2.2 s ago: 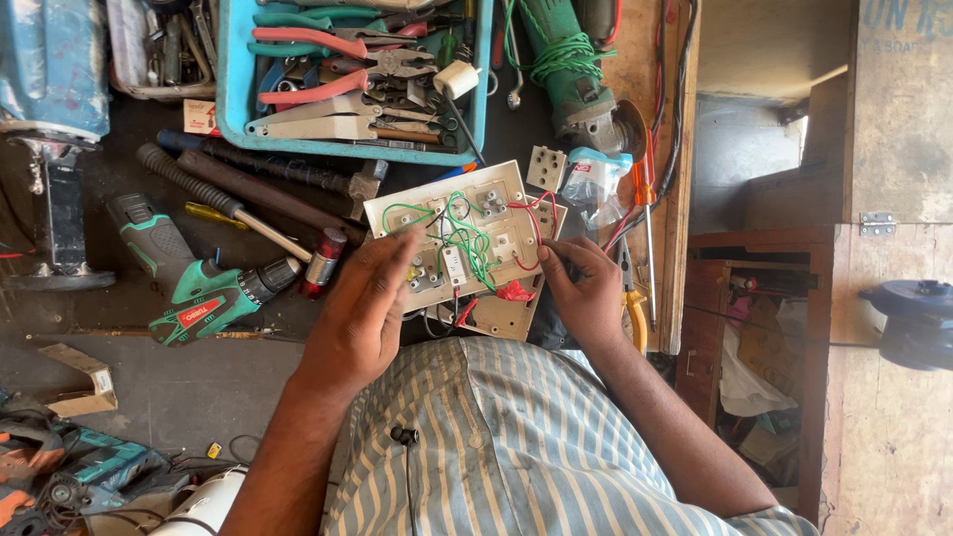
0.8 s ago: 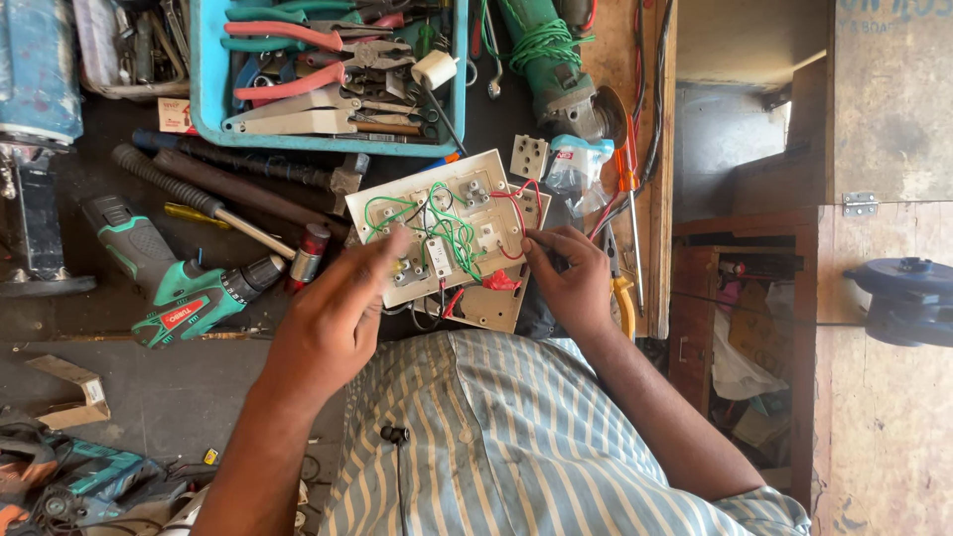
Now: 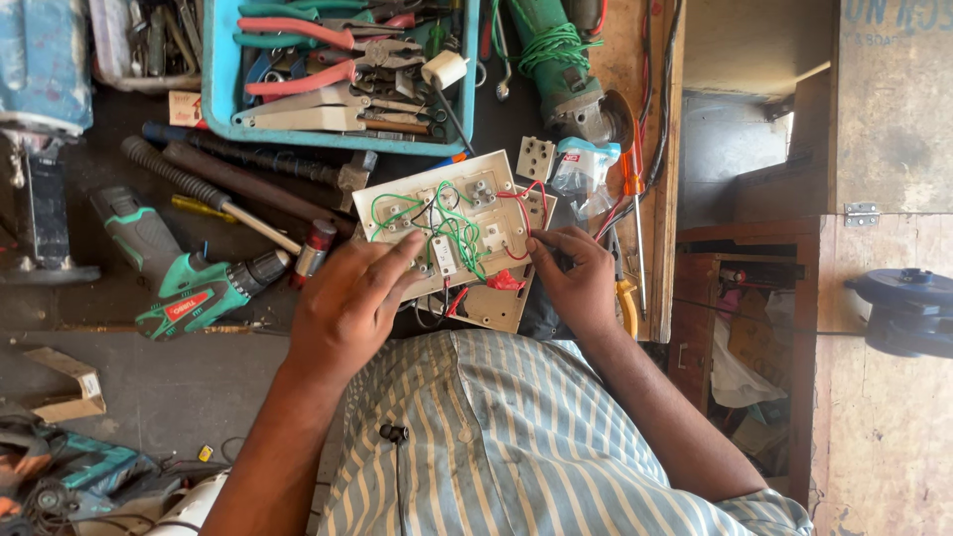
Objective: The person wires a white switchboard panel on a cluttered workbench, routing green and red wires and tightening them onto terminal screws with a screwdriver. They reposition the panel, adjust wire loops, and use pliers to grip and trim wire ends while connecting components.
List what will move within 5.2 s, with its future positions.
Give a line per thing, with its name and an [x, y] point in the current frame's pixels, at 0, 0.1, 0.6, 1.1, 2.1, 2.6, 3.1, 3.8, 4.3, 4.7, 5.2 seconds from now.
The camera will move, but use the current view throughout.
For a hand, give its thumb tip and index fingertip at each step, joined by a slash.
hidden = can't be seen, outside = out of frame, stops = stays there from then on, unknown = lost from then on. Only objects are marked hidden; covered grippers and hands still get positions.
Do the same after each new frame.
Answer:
yellow-handled screwdriver: [412, 266] [405, 264] [399, 257] [383, 258] [364, 343] hidden hidden [365, 384] [329, 317] [287, 304] [373, 331]
left hand: [419, 276]/[422, 226] [411, 271]/[411, 215] [399, 271]/[417, 216] [394, 264]/[378, 213] [402, 342]/[406, 332] [402, 375]/[419, 372] [421, 381]/[433, 376] [388, 384]/[391, 365] [358, 306]/[339, 318] [318, 314]/[309, 278] [414, 344]/[383, 319]
right hand: [531, 244]/[533, 233] [531, 245]/[534, 233] [531, 249]/[533, 236] [530, 251]/[532, 237] [562, 295]/[563, 291] [440, 401]/[450, 398] [470, 405]/[469, 409] [455, 381]/[455, 372] [422, 341]/[426, 333] [434, 350]/[436, 337] [436, 301]/[420, 263]

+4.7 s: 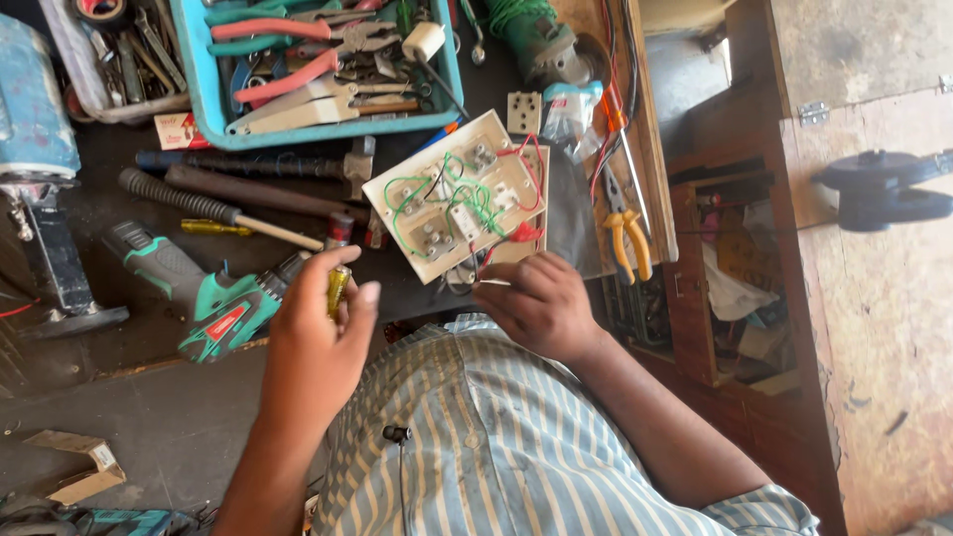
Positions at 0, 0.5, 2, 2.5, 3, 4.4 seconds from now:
yellow-handled screwdriver: [338, 287] [419, 300] [378, 259] [398, 224] [391, 225] [403, 230]
short green wire piece: hidden hidden hidden [446, 198] [439, 211] [455, 220]
left hand: [370, 290]/[352, 259] [460, 304]/[424, 287] [419, 247]/[406, 238] [435, 212]/[425, 205] [426, 215]/[429, 209] [451, 229]/[418, 213]
right hand: [481, 303]/[482, 290] [473, 257]/[451, 224] [475, 221]/[473, 206] [466, 194]/[457, 178] [459, 216]/[443, 200] [524, 165]/[524, 147]

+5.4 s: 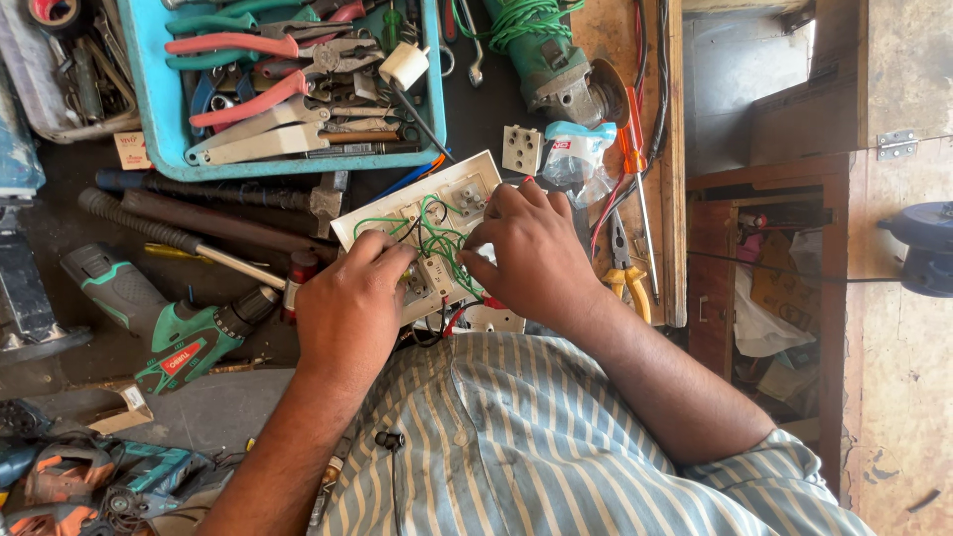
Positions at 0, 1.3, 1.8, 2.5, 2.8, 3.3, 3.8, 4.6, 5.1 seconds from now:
yellow-handled screwdriver: hidden [349, 330] [334, 329] [357, 395] [312, 385] [348, 323] [333, 322] stops
short green wire piece: hidden [426, 318] [410, 325] [408, 356] [407, 349] [418, 321] [426, 318] [395, 338] [409, 333]
left hand: [397, 284]/[408, 252] [396, 323]/[387, 306] [350, 305]/[345, 293] [408, 367]/[393, 363] [328, 342]/[318, 349] [348, 338]/[333, 328] [219, 316]/[214, 302] [306, 410]/[327, 380] [331, 379]/[385, 358]
right hand: [462, 258]/[473, 252] [462, 325]/[456, 316] [422, 347]/[418, 333] [437, 377]/[411, 359] [431, 361]/[411, 351] [431, 337]/[428, 336] [430, 329]/[426, 329] [398, 352]/[397, 346] [406, 356]/[404, 348]

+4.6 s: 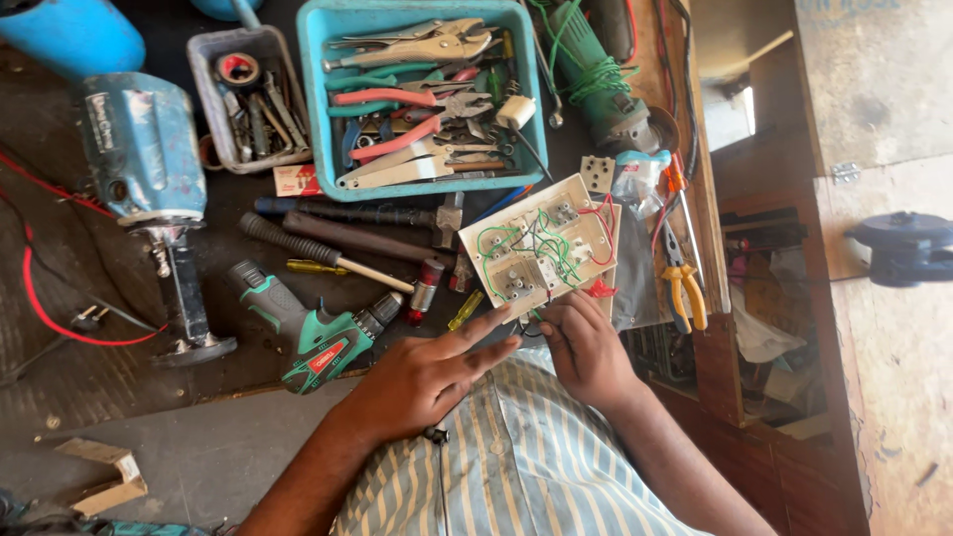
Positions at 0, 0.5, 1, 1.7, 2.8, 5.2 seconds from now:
short green wire piece: [536, 316] [549, 311] [552, 313] [604, 287] [612, 270] [604, 305]
left hand: [476, 377]/[515, 337] [496, 348]/[557, 317] [537, 347]/[548, 276] [494, 272]/[485, 263] [526, 303]/[522, 273] [584, 415]/[610, 411]
right hand: [544, 324]/[546, 318] [551, 328]/[553, 319] [558, 319]/[559, 315] [600, 295]/[599, 295] [616, 277]/[617, 278] [618, 302]/[614, 301]

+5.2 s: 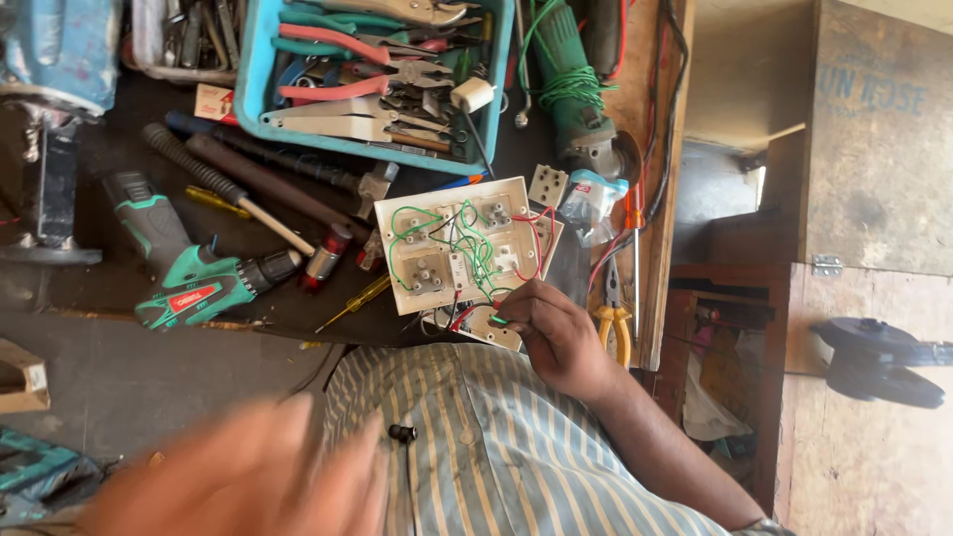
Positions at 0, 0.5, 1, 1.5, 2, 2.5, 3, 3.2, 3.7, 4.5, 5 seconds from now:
yellow-handled long-nose pliers: [614, 314] [614, 314] [614, 314] [614, 314] [614, 314] [614, 314] [613, 316] [620, 323] [383, 383] [249, 267] [418, 272]
short green wire piece: [499, 319] [506, 327] [518, 328] [489, 346] [470, 359] [476, 350] [460, 333] [462, 329] [467, 319] [476, 302] [477, 300]
left hand: [363, 418]/[373, 418] [287, 299]/[278, 266] [252, 272]/[249, 250] [387, 331]/[387, 304] [474, 370]/[472, 348] [471, 357]/[471, 343] [441, 349]/[443, 326] [422, 352]/[422, 311] [390, 426]/[433, 380] [315, 291]/[291, 234] [400, 294]/[404, 215]
right hand: [516, 320]/[509, 317] [522, 324]/[507, 325] [528, 319]/[517, 323] [517, 343]/[499, 342] [492, 368]/[483, 355] [500, 356]/[490, 336] [585, 350]/[635, 311] [605, 352]/[655, 328] [471, 423]/[474, 396] [477, 305]/[477, 288] [488, 316]/[487, 301]

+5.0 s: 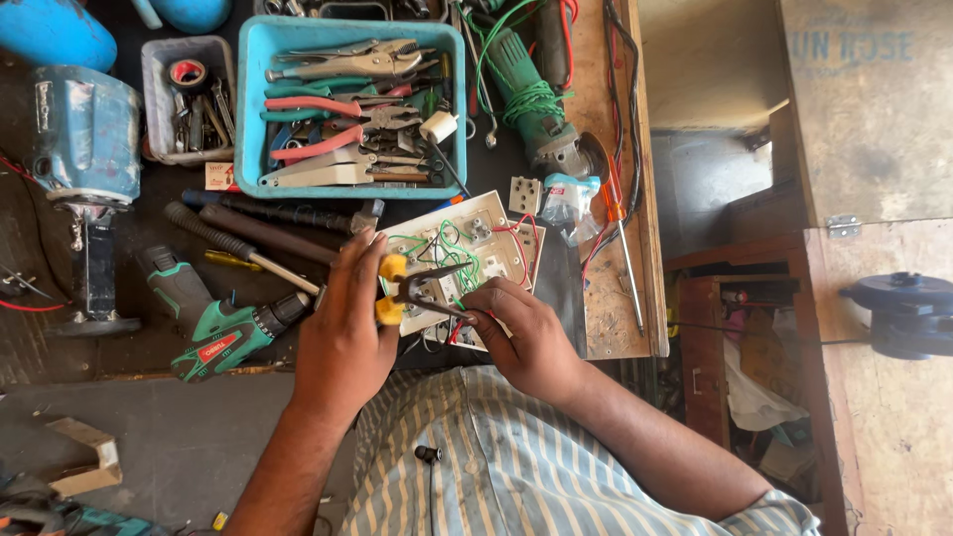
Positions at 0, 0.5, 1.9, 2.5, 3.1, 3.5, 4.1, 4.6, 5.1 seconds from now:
yellow-handled long-nose pliers: [402, 289] [429, 308] [425, 301] [418, 298] [412, 290] [414, 303] [425, 293] [417, 292] [416, 294]
short green wire piece: [459, 305] [454, 312] [449, 299] [445, 289] [441, 281] [433, 296] [438, 307] [458, 313] [442, 284]
left hand: [390, 312]/[375, 238] [408, 324]/[413, 258] [395, 311]/[404, 252] [428, 322]/[415, 298] [431, 295]/[420, 285] [410, 300]/[400, 274] [413, 263]/[409, 241] [424, 308]/[418, 279] [436, 299]/[418, 286]
right hand: [471, 319]/[467, 305] [472, 330]/[460, 310] [463, 313]/[457, 308] [416, 335]/[440, 292] [418, 295]/[471, 293] [448, 314]/[443, 296] [458, 319]/[444, 304] [429, 325]/[438, 283] [419, 297]/[464, 296]

